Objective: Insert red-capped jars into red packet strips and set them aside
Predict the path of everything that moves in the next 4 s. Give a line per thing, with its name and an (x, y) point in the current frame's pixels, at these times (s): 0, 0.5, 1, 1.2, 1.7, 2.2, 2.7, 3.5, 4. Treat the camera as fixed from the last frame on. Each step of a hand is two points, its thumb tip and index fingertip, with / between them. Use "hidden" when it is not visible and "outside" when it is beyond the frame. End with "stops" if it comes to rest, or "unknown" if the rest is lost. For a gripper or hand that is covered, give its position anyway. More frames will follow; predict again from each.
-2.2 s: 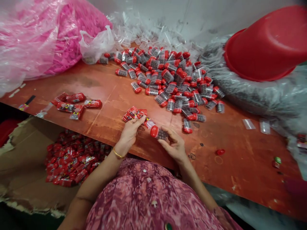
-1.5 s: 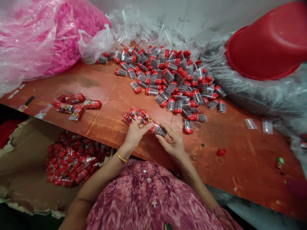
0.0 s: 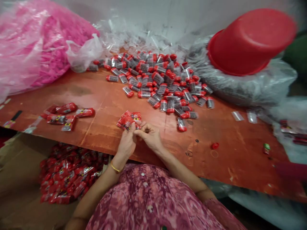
red-capped jar: (138, 123) (112, 122) (84, 121) stops
red printed packet: (137, 119) (112, 120) (83, 121) stops
red-capped jar: (181, 125) (178, 125) (170, 126) (170, 126) (170, 126) (170, 126) (163, 132) (157, 132) (153, 128)
red printed packet: hidden (136, 119) (136, 117) (140, 115) (144, 121) (146, 124) (147, 124) (144, 125) (142, 123)
left hand: (137, 124)/(141, 124) (101, 118)/(85, 108) (135, 116)/(136, 116) (137, 116)/(138, 112) (147, 119)/(145, 126) (151, 120)/(147, 123) (149, 120)/(144, 126) (151, 124)/(148, 128) (149, 124)/(147, 124)
right hand: (133, 131)/(141, 136) (175, 124)/(178, 119) (148, 123)/(148, 121) (139, 116)/(138, 119) (148, 120)/(149, 129) (175, 123)/(166, 120) (166, 138)/(162, 129) (161, 136)/(154, 131) (153, 133)/(148, 124)

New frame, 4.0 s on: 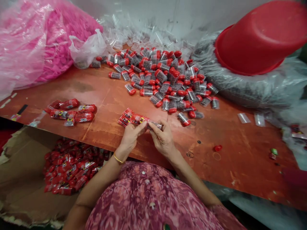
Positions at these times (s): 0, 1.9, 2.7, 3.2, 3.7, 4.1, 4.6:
red-capped jar: (153, 127) hidden (92, 126) stops
red printed packet: (142, 121) hidden (91, 126) stops
red-capped jar: (184, 119) (183, 116) (161, 126) (164, 123) (167, 121) (161, 123) (165, 120)
red printed packet: hidden (132, 117) (134, 117) (137, 114) (150, 112) (141, 117) (143, 118)
right hand: (153, 132)/(149, 122) (177, 117)/(178, 114) (160, 125)/(156, 122) (153, 123)/(150, 120) (152, 114)/(150, 121) (158, 119)/(158, 125) (163, 121)/(168, 119)

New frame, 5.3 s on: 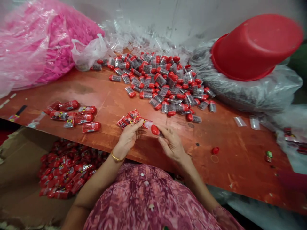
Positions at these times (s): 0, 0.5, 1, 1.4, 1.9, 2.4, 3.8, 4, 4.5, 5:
red-capped jar: (157, 131) (155, 129) (153, 126) (150, 125) (143, 123) (93, 118) (99, 112) stops
red printed packet: (144, 123) (145, 122) (144, 118) (143, 117) (140, 120) (93, 118) (99, 112) stops
red-capped jar: (165, 107) (165, 107) (165, 107) (165, 107) (165, 107) (164, 106) (162, 116) stops
red printed packet: hidden hidden hidden hidden hidden (135, 117) (145, 114) (148, 116) (149, 116) (145, 121)
left hand: (145, 119)/(144, 124) (152, 121)/(147, 123) (150, 120)/(145, 119) (151, 121)/(148, 123) (148, 120)/(148, 121) (102, 123)/(97, 121) (144, 115)/(145, 112) (145, 118)/(144, 117) (148, 122)/(148, 127) (148, 122)/(145, 126)
right hand: (160, 137)/(155, 125) (156, 133)/(151, 124) (151, 130)/(150, 125) (149, 130)/(148, 127) (147, 129)/(149, 125) (162, 111)/(164, 104) (148, 114)/(146, 117) (149, 115)/(149, 119) (153, 118)/(148, 123) (147, 123)/(145, 127)

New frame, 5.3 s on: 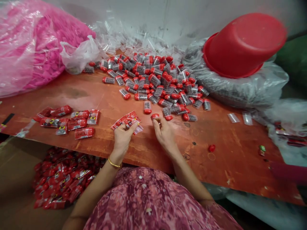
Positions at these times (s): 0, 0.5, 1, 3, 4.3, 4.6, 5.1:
red-capped jar: (156, 119) (159, 125) (152, 135) (140, 132) (90, 118) (123, 125) (126, 129)
red printed packet: (135, 126) (135, 125) (140, 126) (134, 126) (91, 119) (124, 125) (127, 129)
left hand: (139, 123)/(137, 126) (136, 120)/(135, 125) (142, 126)/(140, 130) (143, 124)/(142, 126) (99, 125)/(100, 129) (124, 134)/(123, 140) (130, 135)/(132, 136)
right hand: (152, 121)/(151, 124) (157, 128)/(156, 126) (151, 138)/(149, 136) (144, 133)/(142, 130) (159, 118)/(159, 112) (135, 128)/(132, 113) (128, 131)/(124, 123)

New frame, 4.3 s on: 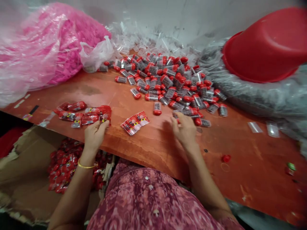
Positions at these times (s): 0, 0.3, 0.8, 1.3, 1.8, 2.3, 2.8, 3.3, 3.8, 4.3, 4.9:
red-capped jar: (104, 114) (134, 123) (137, 128) (130, 132) (97, 119) stops
red printed packet: (104, 115) (134, 123) (137, 128) (130, 132) (97, 119) stops
red-capped jar: (177, 117) (177, 117) (177, 117) (177, 117) (178, 118) (176, 122) (178, 124) (178, 124) (173, 130) (165, 143) (165, 142)
red printed packet: hidden hidden hidden hidden (142, 119) (144, 119) (150, 117) (148, 122) (149, 125) (152, 129) (149, 130)
left hand: (111, 121)/(111, 126) (134, 132)/(132, 138) (140, 134)/(141, 135) (134, 135)/(133, 136) (129, 116)/(126, 109) (143, 118)/(143, 120) (147, 122)/(145, 118) (151, 121)/(147, 123) (150, 121)/(146, 126) (152, 124)/(148, 129) (151, 125)/(150, 132)
right hand: (170, 120)/(170, 114) (145, 128)/(144, 112) (138, 130)/(135, 121) (135, 127)/(129, 127) (183, 123)/(175, 117) (177, 128)/(171, 124) (153, 118)/(150, 124) (158, 124)/(152, 127) (174, 132)/(172, 129) (166, 143)/(163, 142) (164, 141)/(163, 143)

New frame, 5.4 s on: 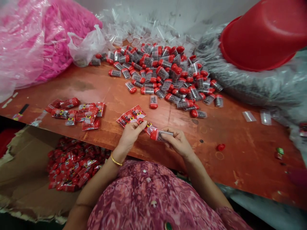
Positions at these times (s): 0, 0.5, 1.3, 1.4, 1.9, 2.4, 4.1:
red-capped jar: (161, 135) (158, 129) (143, 125) (141, 127) (133, 125) hidden hidden
red printed packet: (147, 127) (144, 123) (136, 122) (134, 123) (132, 125) hidden hidden
red printed packet: hidden hidden hidden hidden (137, 114) (137, 114) (149, 112)
left hand: (149, 121)/(148, 128) (155, 127)/(153, 127) (150, 123)/(149, 121) (149, 122)/(148, 121) (148, 126)/(147, 126) unknown

